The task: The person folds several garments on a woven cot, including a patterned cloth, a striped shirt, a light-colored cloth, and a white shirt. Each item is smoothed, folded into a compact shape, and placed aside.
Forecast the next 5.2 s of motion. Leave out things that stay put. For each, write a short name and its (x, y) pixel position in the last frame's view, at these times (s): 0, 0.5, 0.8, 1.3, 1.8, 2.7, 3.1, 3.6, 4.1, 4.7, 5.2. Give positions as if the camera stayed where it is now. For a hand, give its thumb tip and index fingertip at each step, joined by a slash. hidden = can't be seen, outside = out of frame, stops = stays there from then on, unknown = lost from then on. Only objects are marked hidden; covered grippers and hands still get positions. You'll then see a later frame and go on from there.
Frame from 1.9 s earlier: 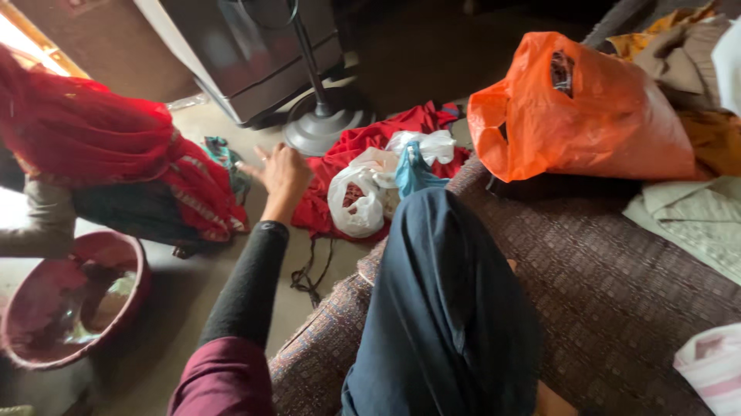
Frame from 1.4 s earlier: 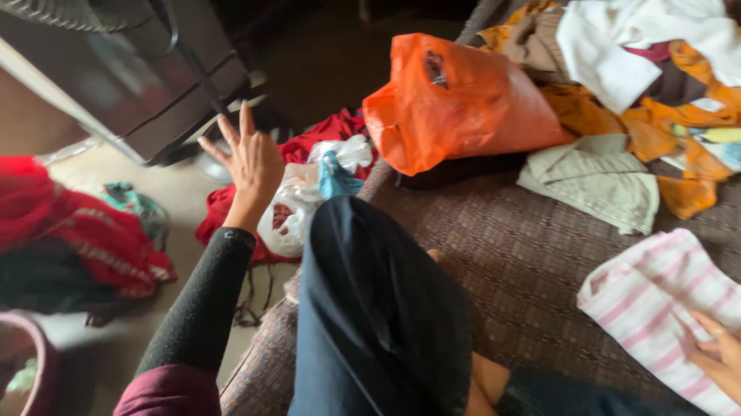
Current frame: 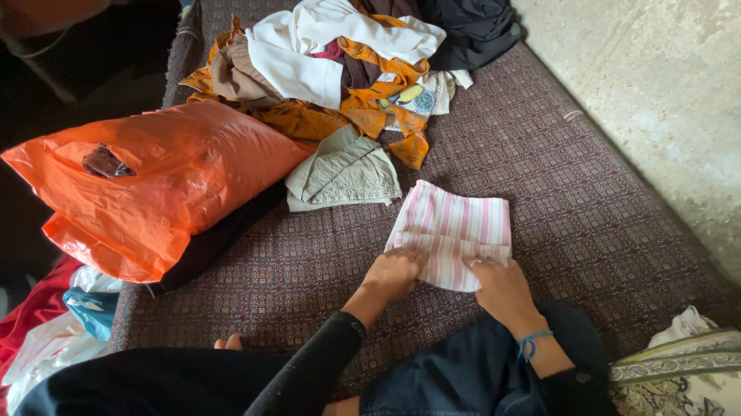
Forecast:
pink and white striped cloth: (452, 235) (447, 243) (452, 238) (436, 235) (447, 240) (512, 248) (731, 354) (719, 381) (700, 362) outside outside
left hand: (413, 274)/(425, 251) (407, 227)/(401, 217) (409, 212)/(398, 199) (447, 244)/(446, 219) (405, 237)/(384, 217) (449, 240)/(430, 220) (634, 345)/(613, 321) (641, 366)/(633, 341) outside/(715, 412) (544, 339)/(567, 306) (254, 223)/(260, 215)
right hand: (480, 284)/(464, 257) (500, 234)/(505, 213) (497, 226)/(508, 211) (452, 239)/(460, 212) (491, 234)/(516, 231) (564, 232)/(559, 235) outside outside outside/(740, 367) (588, 285)/(582, 273) (391, 249)/(381, 241)

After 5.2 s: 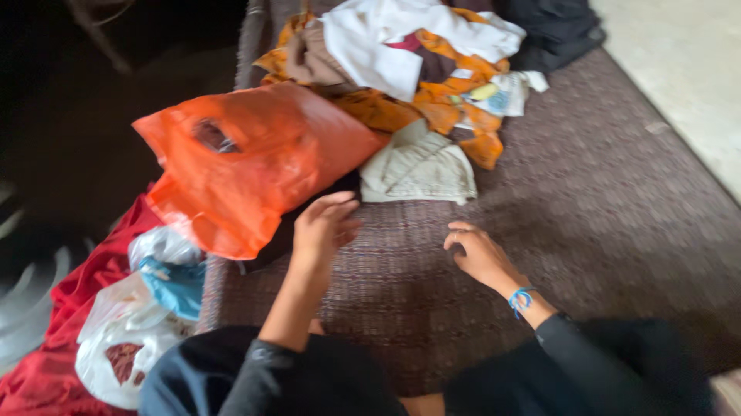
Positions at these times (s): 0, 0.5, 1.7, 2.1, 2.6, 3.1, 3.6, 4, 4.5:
pale grey-green cloth: (417, 168) (417, 168) (469, 274) (496, 157) (435, 249) (438, 237) (451, 248) (457, 261) (450, 259)
left hand: (345, 211)/(350, 204) (352, 200)/(357, 185) (452, 230)/(441, 194) (422, 176)/(445, 146) (406, 295)/(411, 261) (404, 309)/(419, 258) (412, 267)/(411, 246) (426, 265)/(411, 233) (452, 305)/(451, 254)
right hand: (461, 253)/(451, 243) (423, 210)/(409, 177) (535, 254)/(537, 231) (580, 182)/(573, 147) (513, 299)/(491, 275) (508, 289)/(470, 252) (513, 265)/(505, 239) (505, 272)/(506, 233) (468, 302)/(455, 247)

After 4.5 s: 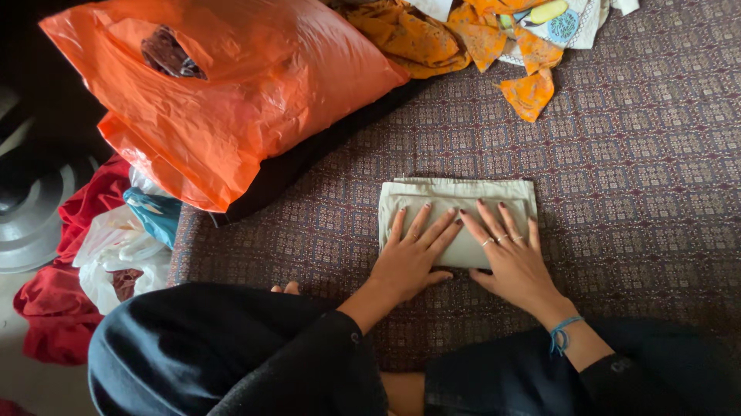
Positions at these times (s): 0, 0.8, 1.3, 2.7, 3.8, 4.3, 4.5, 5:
pale grey-green cloth: (459, 222) (480, 205) (480, 212) (468, 211) outside outside outside hidden
left hand: (452, 277)/(458, 221) (414, 213)/(414, 184) (417, 194)/(413, 186) (417, 200)/(388, 164) outside (735, 397)/(721, 342) (626, 291)/(630, 244) (365, 142)/(362, 117)
right hand: (471, 275)/(464, 212) (540, 217)/(544, 200) (563, 206)/(552, 202) (529, 211)/(547, 189) outside outside outside (540, 190)/(526, 170)

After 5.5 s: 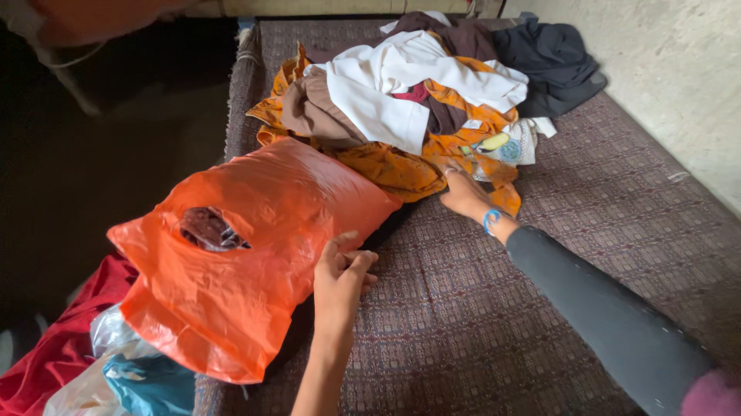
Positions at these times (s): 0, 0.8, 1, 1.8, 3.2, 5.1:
white collared shirt: (394, 81) (426, 136) (479, 229) (492, 263) (482, 238) outside
left hand: (366, 256)/(357, 236) (381, 255)/(379, 241) (399, 277)/(395, 260) (415, 321)/(410, 296) (392, 286)/(391, 271) unknown
right hand: (446, 196)/(446, 166) (496, 229)/(494, 224) (580, 373)/(580, 376) (507, 374)/(482, 350) (408, 280)/(398, 252) unknown

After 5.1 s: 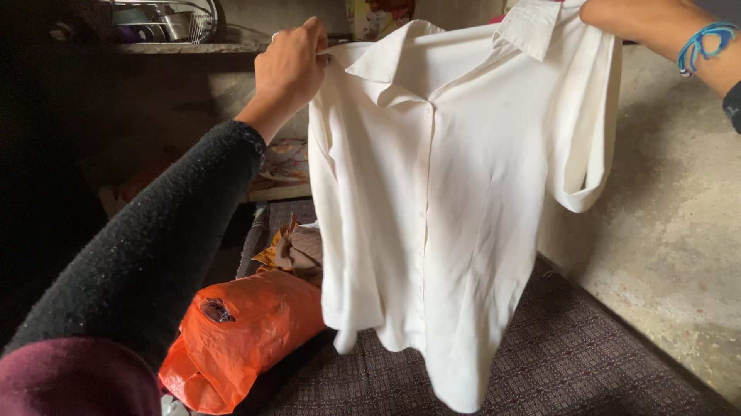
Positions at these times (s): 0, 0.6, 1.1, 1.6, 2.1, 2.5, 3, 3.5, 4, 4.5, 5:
white collared shirt: (446, 196) (383, 210) (474, 198) (460, 189) (434, 181) (476, 209) (461, 202) (454, 196) (457, 215) (457, 244) (438, 210)
left hand: (323, 59)/(316, 45) (432, 11)/outside (435, 238)/(418, 189) (330, 88)/(327, 78) (302, 91)/(292, 83) (315, 102)/(301, 96) (314, 93)/(293, 93) (315, 79)/(306, 94) (314, 98)/(315, 98) (321, 129)/(319, 126) (279, 163)/(267, 158)
right hand: (597, 7)/outside (437, 49)/(432, 1) (501, 1)/outside (619, 13)/(629, 7) (622, 20)/(624, 28) (583, 19)/(571, 38) (568, 57)/(540, 69) (637, 44)/(624, 42) (642, 37)/(633, 35) (610, 81)/(603, 79) (632, 166)/(624, 165)

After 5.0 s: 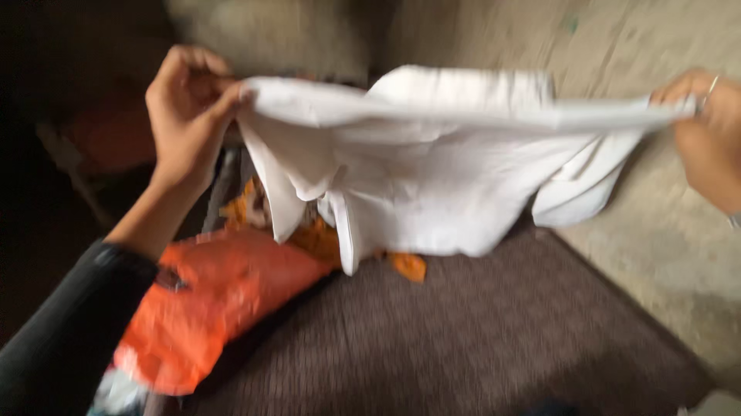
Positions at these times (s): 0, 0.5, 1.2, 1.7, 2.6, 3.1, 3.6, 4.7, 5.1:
white collared shirt: (434, 168) (406, 311) (406, 311) (402, 304) (391, 315) (396, 314) (394, 313) (389, 311) (395, 313)
left hand: (239, 104)/(222, 96) (276, 381)/(279, 382) (332, 398)/(343, 390) outside/(350, 400) (343, 406)/(350, 384) (358, 356)/(356, 352) (368, 383)/(361, 380) (334, 358)/(338, 347) (343, 353)/(336, 367)
right hand: (664, 123)/(657, 121) (549, 376)/(530, 372) (539, 344)/(533, 328) (536, 321)/(544, 305) (465, 390)/(440, 387) (465, 376)/(431, 357) (428, 370)/(410, 351) (436, 336)/(433, 324) (439, 339)/(444, 328)

